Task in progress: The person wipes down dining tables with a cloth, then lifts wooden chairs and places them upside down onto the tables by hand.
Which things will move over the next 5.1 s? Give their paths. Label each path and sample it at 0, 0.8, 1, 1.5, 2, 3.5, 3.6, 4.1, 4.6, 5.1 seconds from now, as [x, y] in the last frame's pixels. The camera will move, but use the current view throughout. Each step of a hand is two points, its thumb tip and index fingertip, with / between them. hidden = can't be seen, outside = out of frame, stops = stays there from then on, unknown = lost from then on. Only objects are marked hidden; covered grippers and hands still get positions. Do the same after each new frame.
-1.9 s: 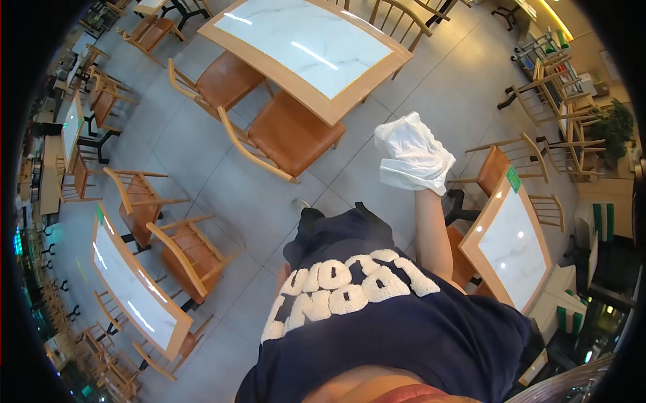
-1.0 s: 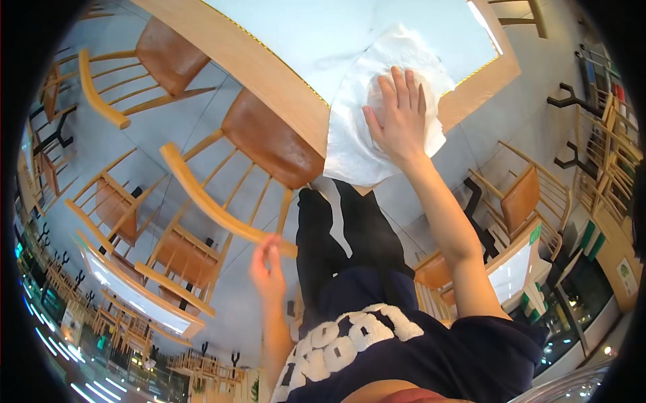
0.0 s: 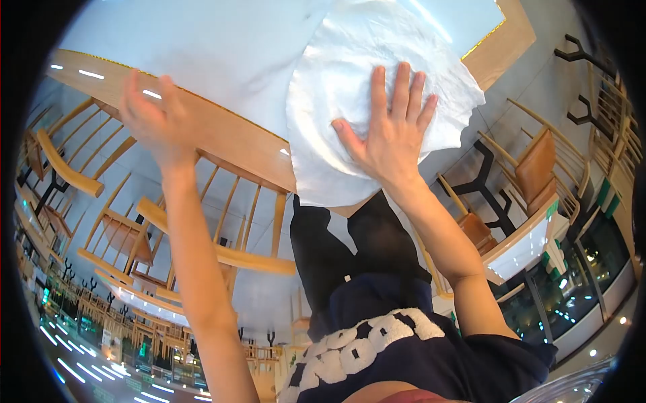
white cleaning cloth: [376, 99] [423, 42] [449, 75] [461, 46] [419, 22] [419, 46] [415, 40] [470, 17] [475, 15] outside
left hand: [174, 75]/[137, 66] [169, 57]/[134, 63] [169, 58]/[135, 63] [167, 57]/[134, 63] [168, 58]/[135, 62] [385, 122]/[371, 67] [344, 106]/[319, 55] [167, 65]/[131, 85] unknown
right hand: [342, 121]/[383, 70] [373, 37]/outside [426, 84]/[435, 38] [449, 56]/[463, 11] [398, 16]/outside [387, 37]/[436, 6] [378, 21]/outside outside outside outside

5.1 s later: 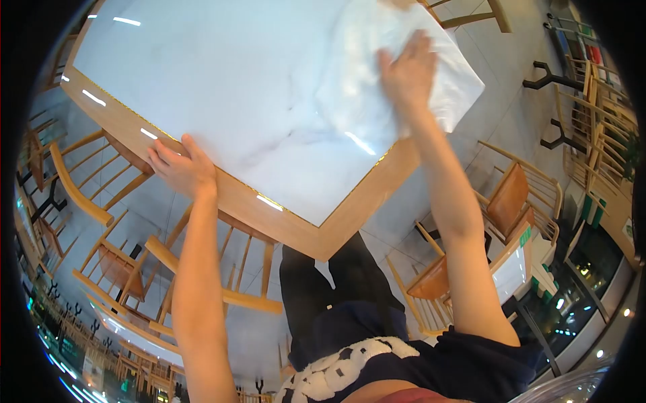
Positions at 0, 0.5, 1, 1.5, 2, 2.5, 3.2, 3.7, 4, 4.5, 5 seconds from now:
white cleaning cloth: [399, 69] [388, 41] [399, 40] [374, 85] [349, 137] [285, 181] [344, 210] [324, 208] [421, 91] [402, 138] [365, 136]
right hand: [381, 52]/[416, 33] [372, 15]/outside [385, 9]/outside [359, 67]/[371, 31] [344, 135]/[337, 97] [281, 230]/[261, 204] [343, 204]/[355, 179] [319, 230]/[313, 199] [421, 73]/[446, 54] [399, 146]/[405, 109] [318, 156]/[319, 114]

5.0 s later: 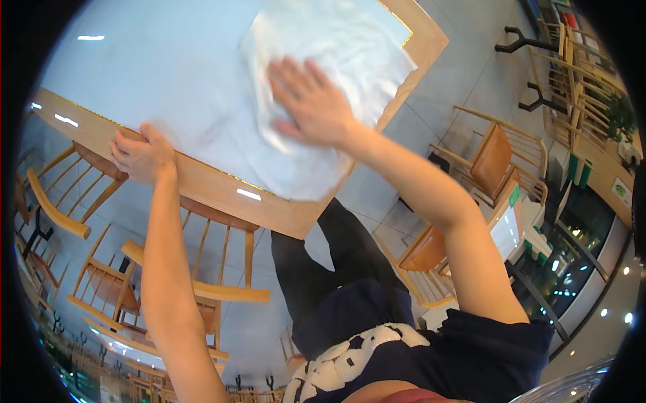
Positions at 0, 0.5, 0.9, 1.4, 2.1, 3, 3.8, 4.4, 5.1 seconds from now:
white cleaning cloth: [323, 93] [348, 4] outside outside [193, 19] [224, 132] [301, 196] [150, 117] [184, 140]
left hand: [144, 123]/[117, 132] [143, 125]/[116, 133] [142, 124]/[114, 132] [139, 128]/[110, 137] [142, 126]/[114, 134] [151, 190]/[134, 165] [140, 258]/[140, 254] [144, 256]/[146, 252] unknown
right hand: [276, 122]/[271, 78] outside outside outside [158, 15]/outside [190, 113]/[233, 84] [299, 178]/[342, 177] [121, 82]/[153, 56] [185, 124]/[221, 135]

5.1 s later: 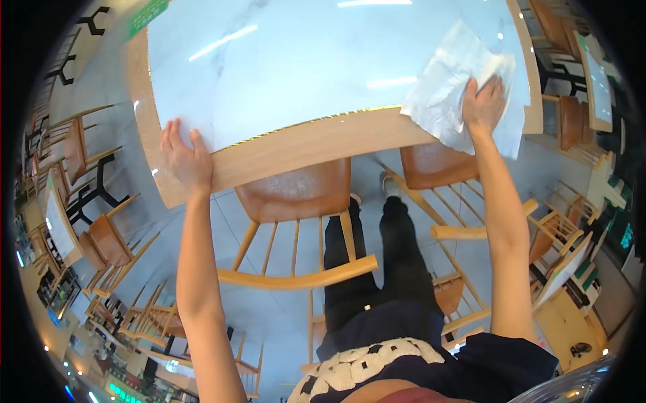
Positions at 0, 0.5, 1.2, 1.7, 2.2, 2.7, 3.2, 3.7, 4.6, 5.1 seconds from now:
white cleaning cloth: [466, 93] [391, 59] [299, 7] outside outside [469, 45] [244, 99] [421, 103] [476, 95] [337, 109]
left hand: [197, 127]/[183, 115] [193, 125]/[169, 116] [193, 125]/[169, 114] [191, 126]/[169, 113] [192, 124]/[170, 112] [192, 126]/[170, 117] [147, 154]/[146, 140] [157, 153]/[151, 162] [158, 153]/[152, 163] [154, 158]/[150, 163]
right hand: [469, 78]/[494, 74] [356, 39]/[394, 22] [283, 1]/outside outside outside [473, 35]/[483, 41] [208, 126]/[228, 82] [418, 92]/[442, 74] [478, 91]/[500, 82] [317, 104]/[347, 75]

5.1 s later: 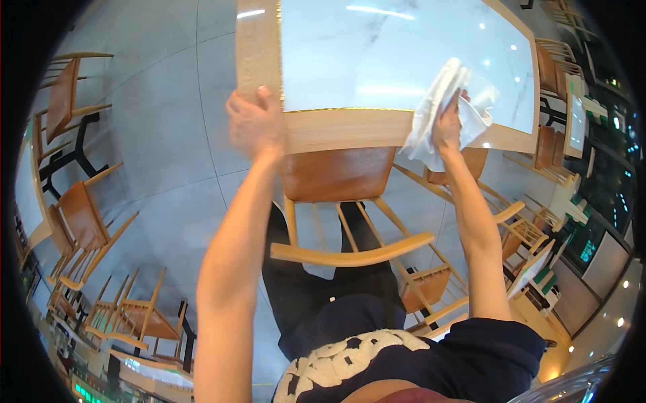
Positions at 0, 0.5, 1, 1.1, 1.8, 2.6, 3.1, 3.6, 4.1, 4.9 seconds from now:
white cleaning cloth: [450, 111] [253, 101] [275, 98] [279, 111] [271, 38] outside [320, 24] outside [462, 68] [432, 110]
left hand: [264, 88]/[237, 95] [232, 172]/[254, 172] [158, 306]/[167, 310] [161, 308]/[170, 305] [104, 242]/[119, 246] [59, 150]/[68, 165] unknown
right hand: [438, 102]/[461, 90] [237, 115]/[245, 71] [264, 95]/[297, 64] [263, 106]/[294, 75] [244, 75]/[241, 33] outside [334, 23]/[370, 38] outside [474, 67]/[486, 92] [442, 108]/[454, 129]

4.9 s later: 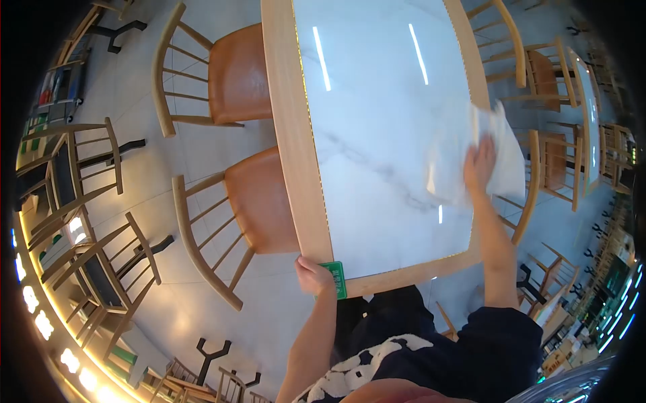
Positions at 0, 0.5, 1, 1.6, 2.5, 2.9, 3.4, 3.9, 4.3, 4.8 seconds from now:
white cleaning cloth: [474, 156] [457, 160] [365, 107] [363, 57] [443, 147] [356, 183] [453, 249] [373, 253] [457, 210] [427, 88]
right hand: [473, 147]/[485, 135] [443, 158]/[465, 143] [362, 112]/[346, 96] [360, 37]/[388, 25] [442, 133]/[463, 121] [334, 209]/[330, 183] [450, 247]/[470, 239] [372, 288]/[364, 267] [460, 203]/[477, 184] [399, 65]/[422, 52]

